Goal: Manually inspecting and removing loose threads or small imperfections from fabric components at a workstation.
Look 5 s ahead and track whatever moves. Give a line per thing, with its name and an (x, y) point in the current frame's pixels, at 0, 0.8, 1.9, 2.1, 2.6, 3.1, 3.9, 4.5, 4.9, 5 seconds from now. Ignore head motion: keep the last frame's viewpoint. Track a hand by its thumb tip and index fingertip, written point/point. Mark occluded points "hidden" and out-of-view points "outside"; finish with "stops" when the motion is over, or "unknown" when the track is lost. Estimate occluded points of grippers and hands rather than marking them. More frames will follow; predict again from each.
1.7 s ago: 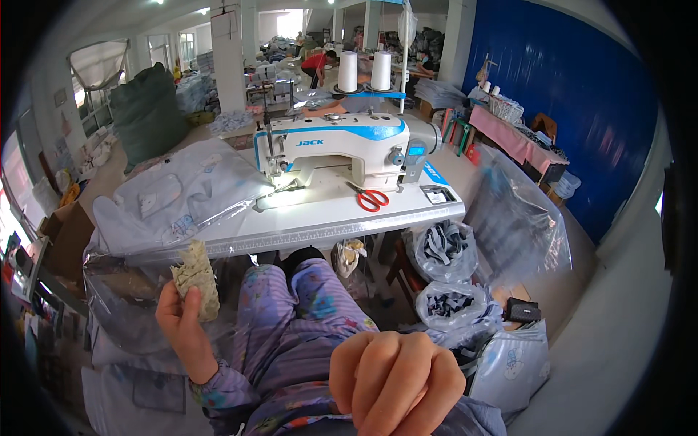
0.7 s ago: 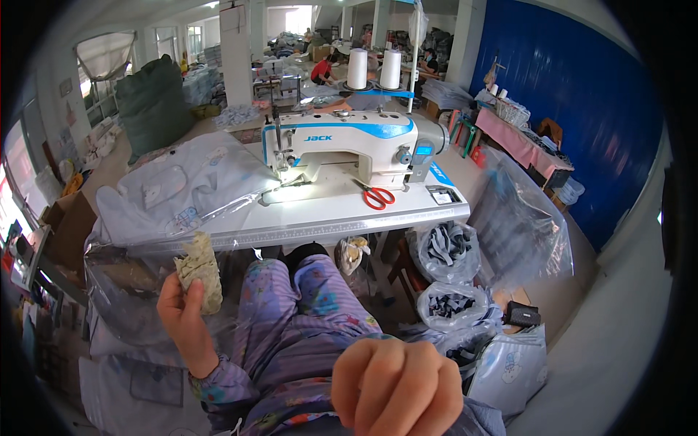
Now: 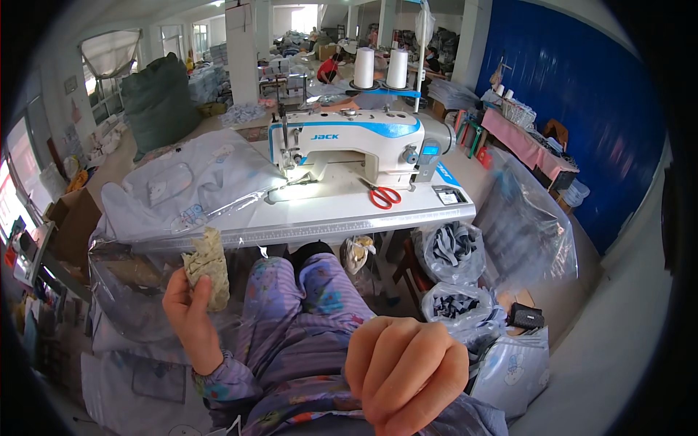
folded pale green flatbread: (207, 269) (246, 272) (258, 275) (258, 273) (266, 274) (234, 269) stops
left hand: (204, 277)/(202, 264) (241, 282)/(238, 268) (246, 290)/(248, 278) (248, 291)/(245, 278) (248, 295)/(240, 282) (217, 296)/(208, 281) (223, 299)/(211, 281) (224, 298)/(212, 280) stops
right hand: outside (337, 257)/(341, 247) (287, 277)/(280, 263) (286, 271)/(280, 259) (299, 250)/(300, 240) (351, 243)/(356, 238) outside outside outside outside

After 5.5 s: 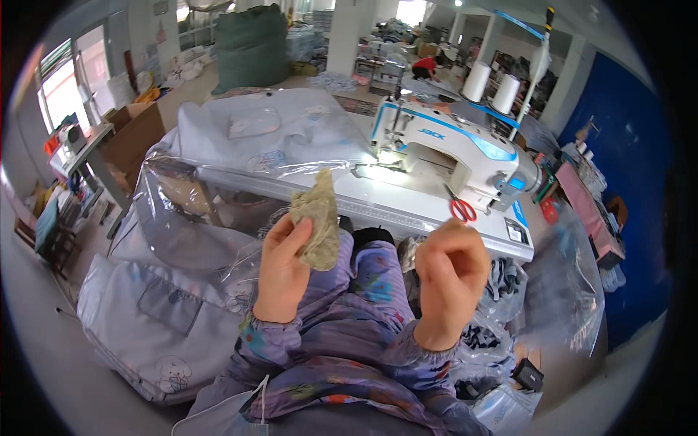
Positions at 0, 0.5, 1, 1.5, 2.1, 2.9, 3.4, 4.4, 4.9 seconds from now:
folded pale green flatbread: (317, 221) (329, 223) (335, 219) (300, 214) (285, 211) (295, 219) (310, 216) (333, 220) (288, 213)
thin strip of green flatbread: hidden hidden hidden (374, 269) (434, 305) hidden hidden hidden hidden
left hand: (303, 221)/(310, 207) (326, 232)/(323, 221) (329, 238)/(323, 227) (292, 213)/(299, 205) (271, 208)/(287, 203) (275, 213)/(291, 204) (305, 229)/(301, 218) (312, 238)/(316, 224) (269, 210)/(288, 202)
right hand: (425, 255)/(430, 253) (344, 235)/(349, 223) (342, 237)/(348, 231) (362, 273)/(368, 267) (419, 300)/(440, 292) outside outside outside (429, 276)/(436, 262)

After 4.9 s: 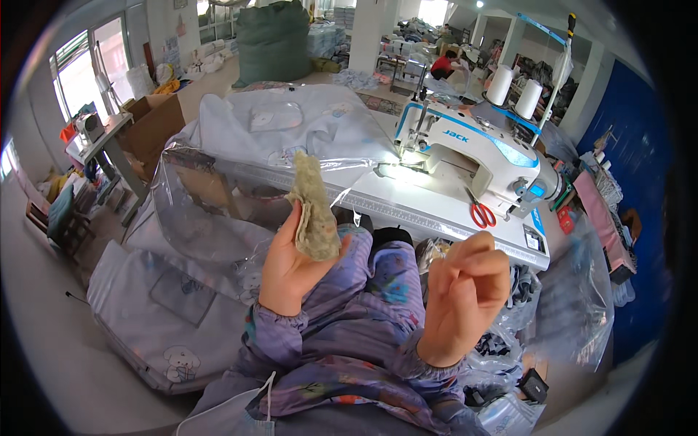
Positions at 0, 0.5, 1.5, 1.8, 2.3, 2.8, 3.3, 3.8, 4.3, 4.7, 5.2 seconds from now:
folded pale green flatbread: (313, 209) (331, 213) (347, 227) (342, 240) (342, 247) (308, 249) (314, 250) stops
small scrap of green flatbread: hidden hidden hidden hidden (393, 237) (461, 236) hidden hidden hidden hidden hidden
left hand: (293, 205)/(313, 198) (323, 219)/(326, 212) (341, 241)/(336, 229) (329, 243)/(337, 224) (321, 244)/(337, 226) (291, 247)/(304, 222) (295, 246)/(319, 218) (300, 247)/(313, 221) stops
right hand: (456, 282)/(463, 268) (401, 238)/(410, 225) (379, 233)/(380, 221) (390, 235)/(396, 223) (409, 240)/(400, 225) (446, 234)/(452, 231) outside outside outside stops

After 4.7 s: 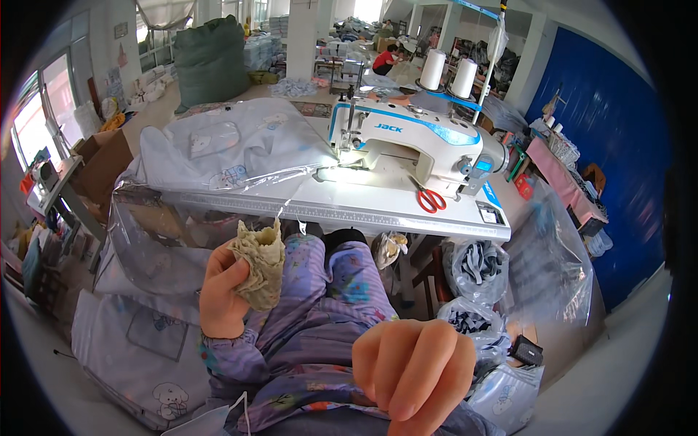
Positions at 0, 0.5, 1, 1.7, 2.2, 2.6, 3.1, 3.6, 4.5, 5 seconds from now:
folded pale green flatbread: (260, 265) (260, 265) (287, 245) (298, 254) (305, 257) (299, 246) (295, 245) (268, 239) (252, 235) (259, 236)
small scrap of green flatbread: hidden hidden hidden hidden hidden hidden (335, 239) (391, 243) hidden hidden
left hand: (240, 264)/(252, 236) (239, 264)/(251, 236) (280, 260)/(275, 247) (285, 267)/(289, 249) (291, 269)/(295, 253) (290, 262)/(285, 242) (291, 252)/(288, 237) (259, 239)/(263, 223) (242, 237)/(248, 221) (246, 236)/(252, 220)
right hand: outside outside (373, 239)/(376, 227) (329, 253)/(332, 239) (327, 254)/(321, 241) (324, 241)/(324, 232) (340, 232)/(342, 228) (397, 242)/(395, 225) outside outside

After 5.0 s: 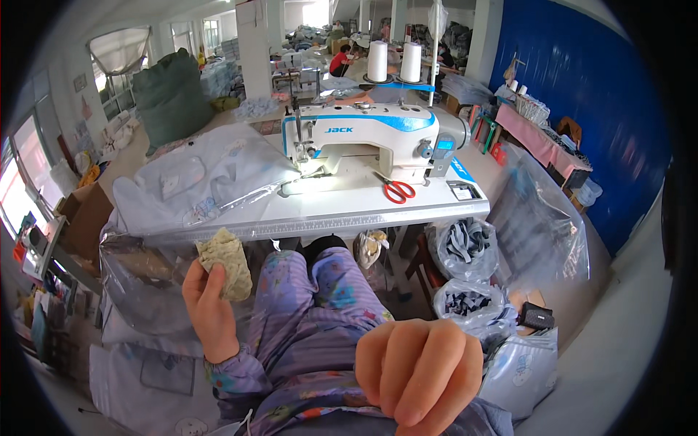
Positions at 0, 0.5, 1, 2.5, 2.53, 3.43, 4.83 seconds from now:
folded pale green flatbread: (226, 263) (234, 257) (248, 265) (255, 258) (257, 258) (267, 263) (225, 263)
left hand: (214, 265)/(218, 250) (206, 258)/(217, 243) (233, 261)/(241, 246) (258, 265)/(247, 253) (260, 266)/(249, 254) (267, 267)/(265, 255) (226, 265)/(225, 248)
right hand: outside (371, 337)/(394, 322) (277, 270)/(273, 248) (280, 267)/(276, 231) (280, 266)/(274, 235) (290, 266)/(286, 251) (332, 213)/(331, 212)

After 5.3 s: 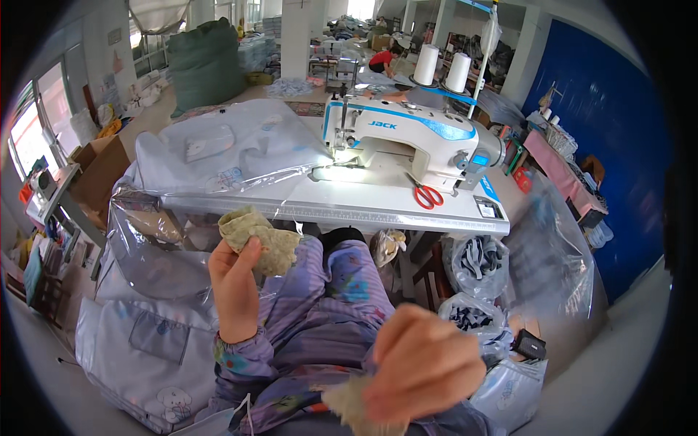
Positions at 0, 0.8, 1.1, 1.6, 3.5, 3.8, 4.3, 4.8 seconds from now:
broad piece of green flatbread: (360, 407) outside (358, 392) (384, 377) (391, 412) (391, 415) (393, 421) (392, 423)
right hand: (383, 397)/(382, 400) outside (393, 390)/(394, 384) (383, 385)/(392, 373) (394, 417)/(401, 414) (394, 422)/(404, 419) (396, 429)/(409, 426) (400, 430)/(412, 425)

